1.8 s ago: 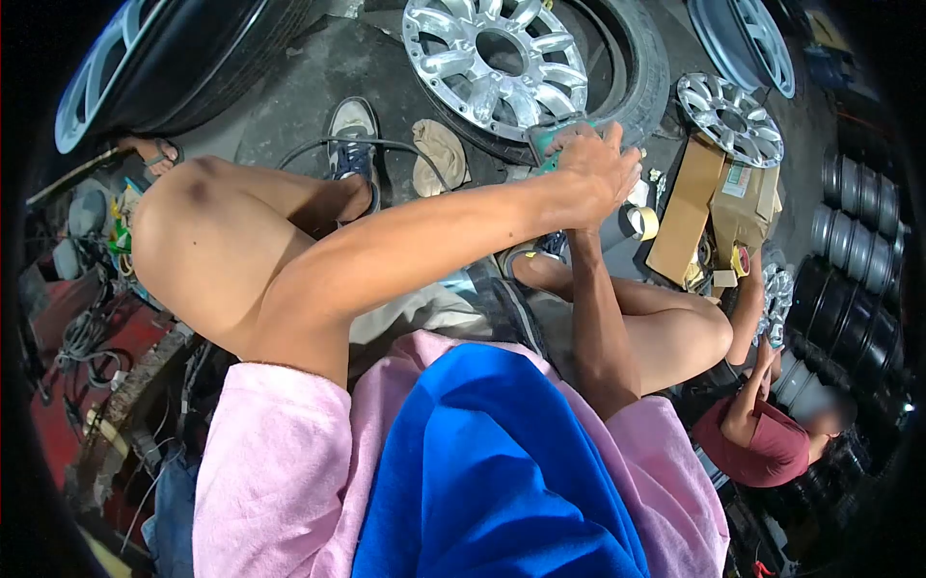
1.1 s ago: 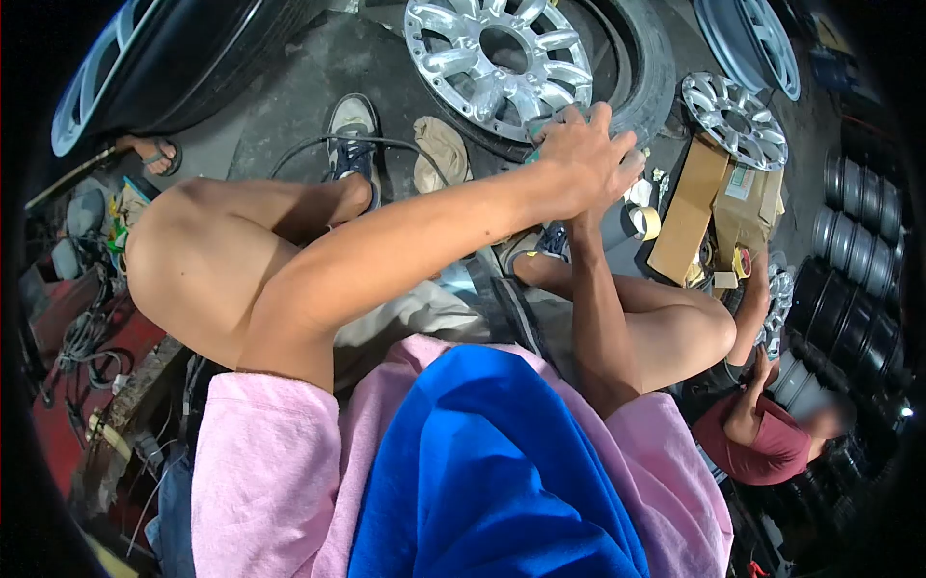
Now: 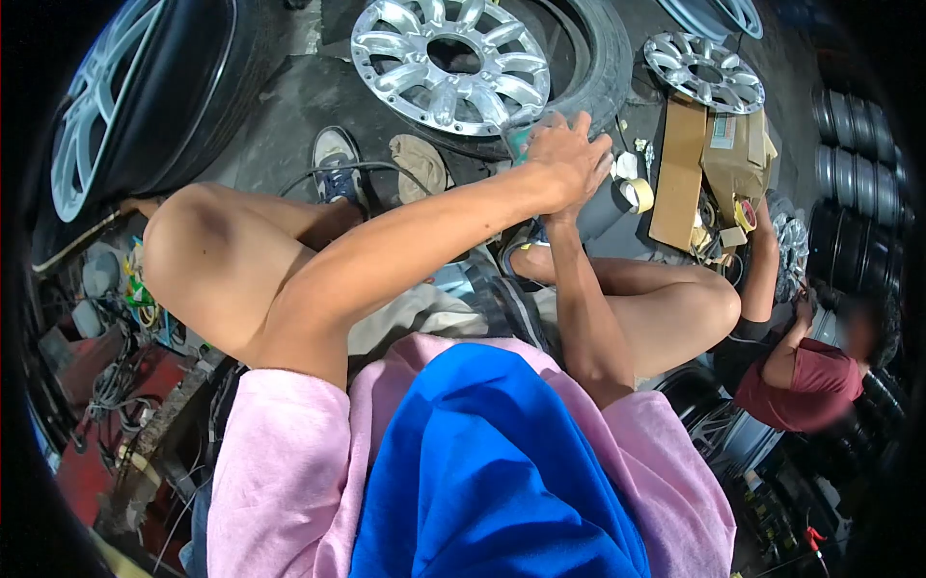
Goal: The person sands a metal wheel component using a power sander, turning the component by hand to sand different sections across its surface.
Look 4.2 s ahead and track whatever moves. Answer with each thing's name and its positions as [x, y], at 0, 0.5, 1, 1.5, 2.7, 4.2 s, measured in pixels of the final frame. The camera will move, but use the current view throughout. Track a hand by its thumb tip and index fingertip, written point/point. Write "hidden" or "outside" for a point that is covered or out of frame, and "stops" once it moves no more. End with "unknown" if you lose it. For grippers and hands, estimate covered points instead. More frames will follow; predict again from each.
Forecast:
green and gray power sander: [538, 139] [550, 99] [497, 67] [516, 84] [515, 103] [554, 137]
left hand: [572, 174]/[597, 143] [545, 123]/[569, 74] [515, 54]/[512, 20] [516, 99]/[516, 43] [566, 124]/[572, 97] [589, 171]/[611, 145]
right hand: [528, 140]/[571, 121] [521, 110]/[551, 82] [484, 67]/[519, 24] [504, 102]/[516, 57] [503, 123]/[537, 90] [550, 146]/[585, 133]

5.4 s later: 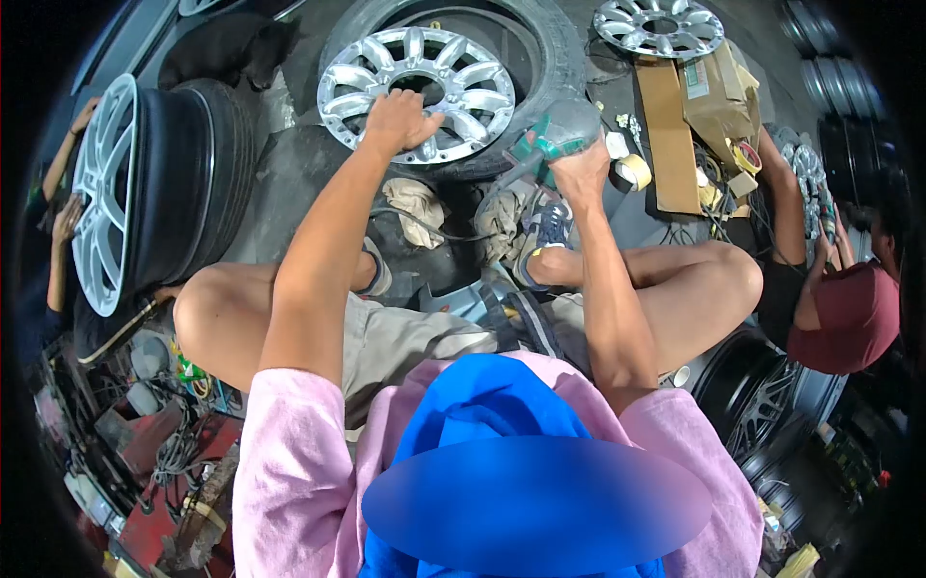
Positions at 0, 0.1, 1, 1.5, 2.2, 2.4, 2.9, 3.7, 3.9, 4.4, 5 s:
silver spoked wheel face: [417, 91] [412, 98] [394, 141] [390, 145] [407, 145] [405, 146] [404, 151] stops
green and gray power sander: [558, 136] [565, 137] [480, 149] [464, 147] [470, 178] [471, 174] [475, 182] [415, 173] [413, 182] [514, 174] [484, 158]
left hand: [443, 117]/[416, 107] [442, 121]/[412, 113] [423, 174]/[414, 163] [417, 179]/[408, 166] [326, 110]/[307, 120] [326, 109]/[307, 122] [327, 114]/[310, 129] [324, 119]/[309, 135] stops
right hand: [532, 136]/[569, 119] [538, 138]/[576, 120] [459, 163]/[485, 123] [442, 161]/[465, 125] [449, 192]/[477, 148] [446, 188]/[473, 148] [449, 194]/[477, 157] [408, 191]/[420, 150] [421, 198]/[429, 152] [488, 184]/[530, 146] [466, 169]/[493, 126]

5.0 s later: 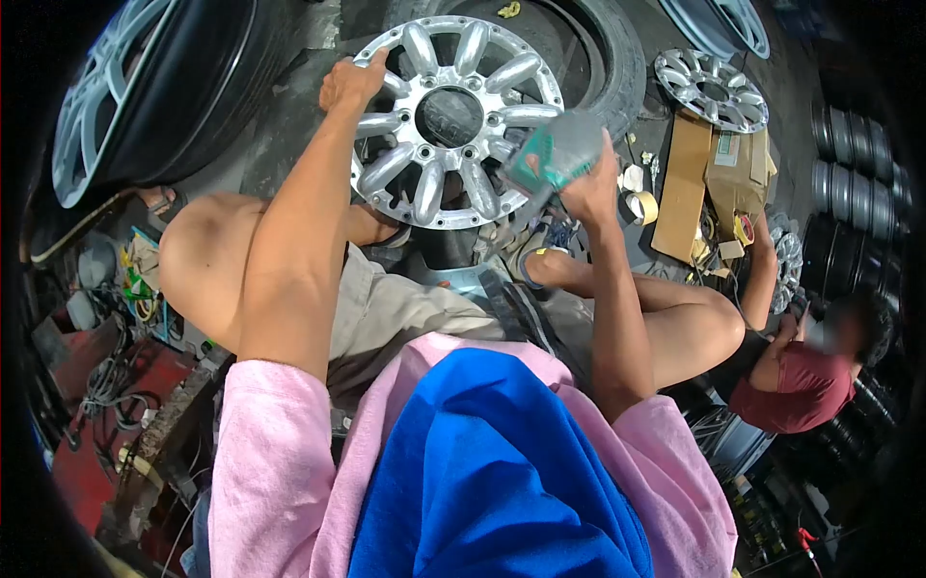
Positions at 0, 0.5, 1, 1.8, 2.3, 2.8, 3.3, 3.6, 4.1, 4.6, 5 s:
green and gray power sander: [553, 156] [559, 167] [568, 170] [543, 138] [555, 145] [504, 125] [551, 154] [545, 140] [538, 139] [532, 134] [549, 146]
right hand: [535, 160]/[571, 130] [539, 170]/[573, 139] [546, 163]/[568, 136] [523, 140]/[542, 124] [534, 141]/[551, 127] [494, 135]/[522, 108] [533, 160]/[563, 128] [525, 149]/[554, 113] [515, 147]/[549, 112] [512, 144]/[543, 111] [522, 158]/[556, 122]

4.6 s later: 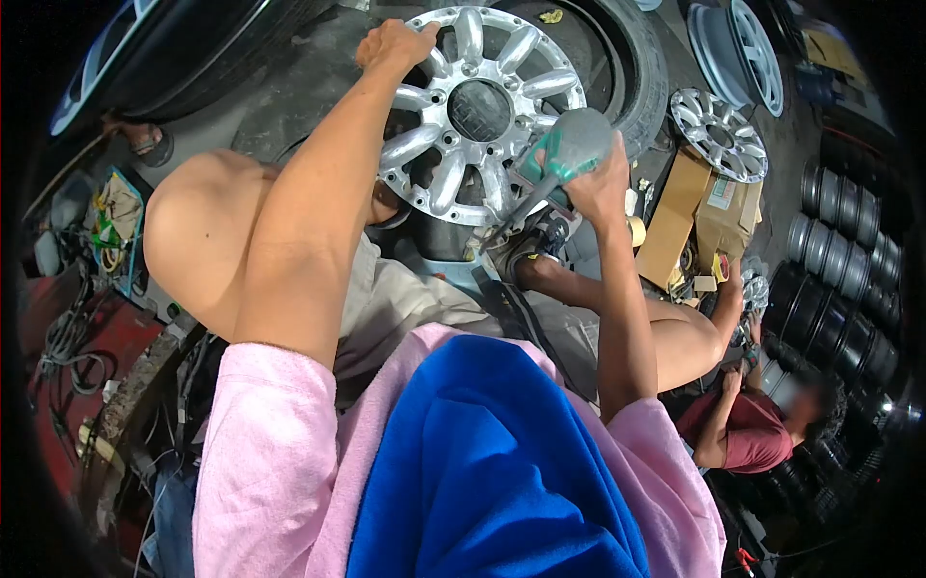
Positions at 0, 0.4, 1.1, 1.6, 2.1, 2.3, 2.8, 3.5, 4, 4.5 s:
silver spoked wheel face: [480, 111] [480, 111] [479, 113] [481, 128] [474, 129] [500, 126] [685, 207] [595, 132] [579, 119] [580, 116]
green and gray power sander: [567, 150] [581, 166] [583, 153] [638, 175] [652, 203] [654, 204] [662, 230] [624, 166] [630, 159] [628, 154]
left hand: [437, 28]/[398, 32] [437, 30]/[398, 34] [432, 33]/[393, 37] [398, 71]/[376, 100] [403, 50]/[388, 69] [465, 25]/[434, 42] [751, 174]/[694, 129] [648, 36]/[573, 36] [635, 10]/[566, 22] [632, 12]/[565, 19]
right hand: [547, 155]/[582, 131] [553, 171]/[592, 144] [565, 161]/[604, 150] [621, 169]/[654, 176] [646, 187]/[674, 206] [648, 187]/[673, 204] [655, 217]/[672, 232] [613, 161]/[636, 185] [618, 154]/[641, 173] [615, 148]/[636, 166]

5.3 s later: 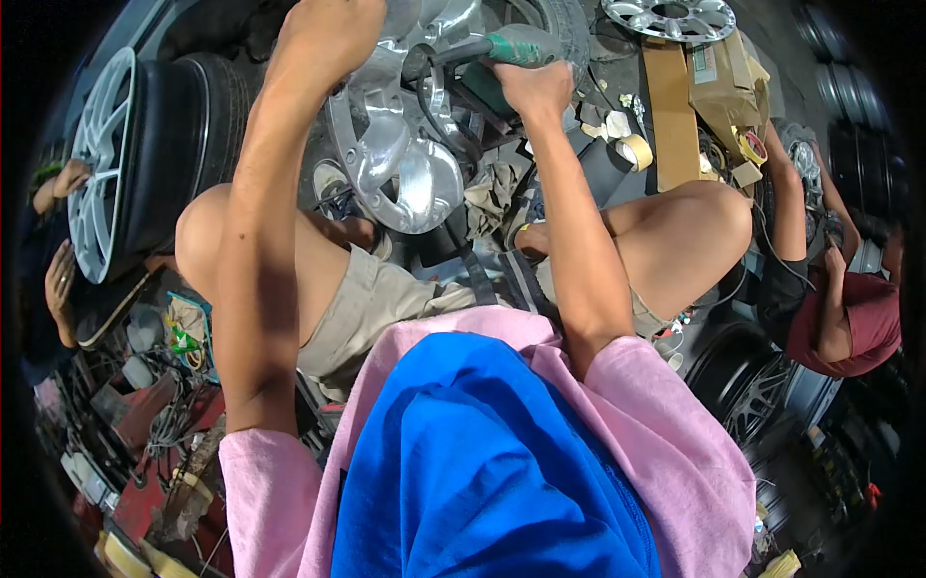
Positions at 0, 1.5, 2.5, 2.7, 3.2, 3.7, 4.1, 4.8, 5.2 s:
silver spoked wheel face: [408, 87] [404, 87] [395, 84] [392, 82] [390, 81] [393, 79] [396, 78] stops
green and gray power sander: [514, 53] [528, 56] [526, 76] [530, 83] [517, 80] [497, 81] [501, 83] [513, 67] [516, 62]
left hand: outside/[355, 10] outside/[329, 3] outside/[303, 23] outside/[301, 31] outside/[300, 25] outside/[303, 19] outside/[307, 13] outside/[325, 3] outside/[312, 10]
right hand: [493, 63]/[546, 63] [501, 61]/[560, 61] [503, 81]/[548, 74] [503, 79]/[551, 75] [487, 83]/[530, 61] [475, 91]/[514, 59] [477, 94]/[522, 64] [494, 74]/[536, 58] [497, 71]/[536, 53]

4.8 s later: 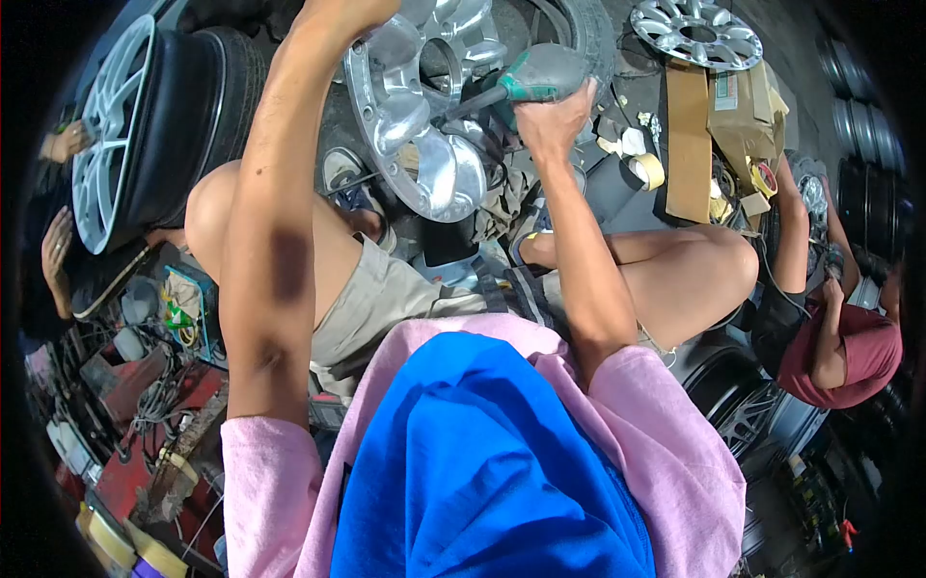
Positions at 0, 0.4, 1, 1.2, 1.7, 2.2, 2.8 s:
silver spoked wheel face: [431, 77] [428, 75] [417, 73] [417, 74] [408, 91] [398, 106] [406, 95]
green and gray power sander: [541, 77] [544, 72] [531, 90] [517, 85] [563, 95] [524, 81] [527, 90]
left hand: outside outside outside/[337, 10] outside/[338, 12] [335, 1]/[325, 34] [310, 34]/[304, 62] [336, 7]/[327, 35]
right hand: [520, 82]/[565, 70] [524, 79]/[565, 66] [510, 94]/[553, 70] [499, 96]/[537, 63] [537, 97]/[584, 93] [510, 90]/[557, 82] [510, 98]/[553, 78]

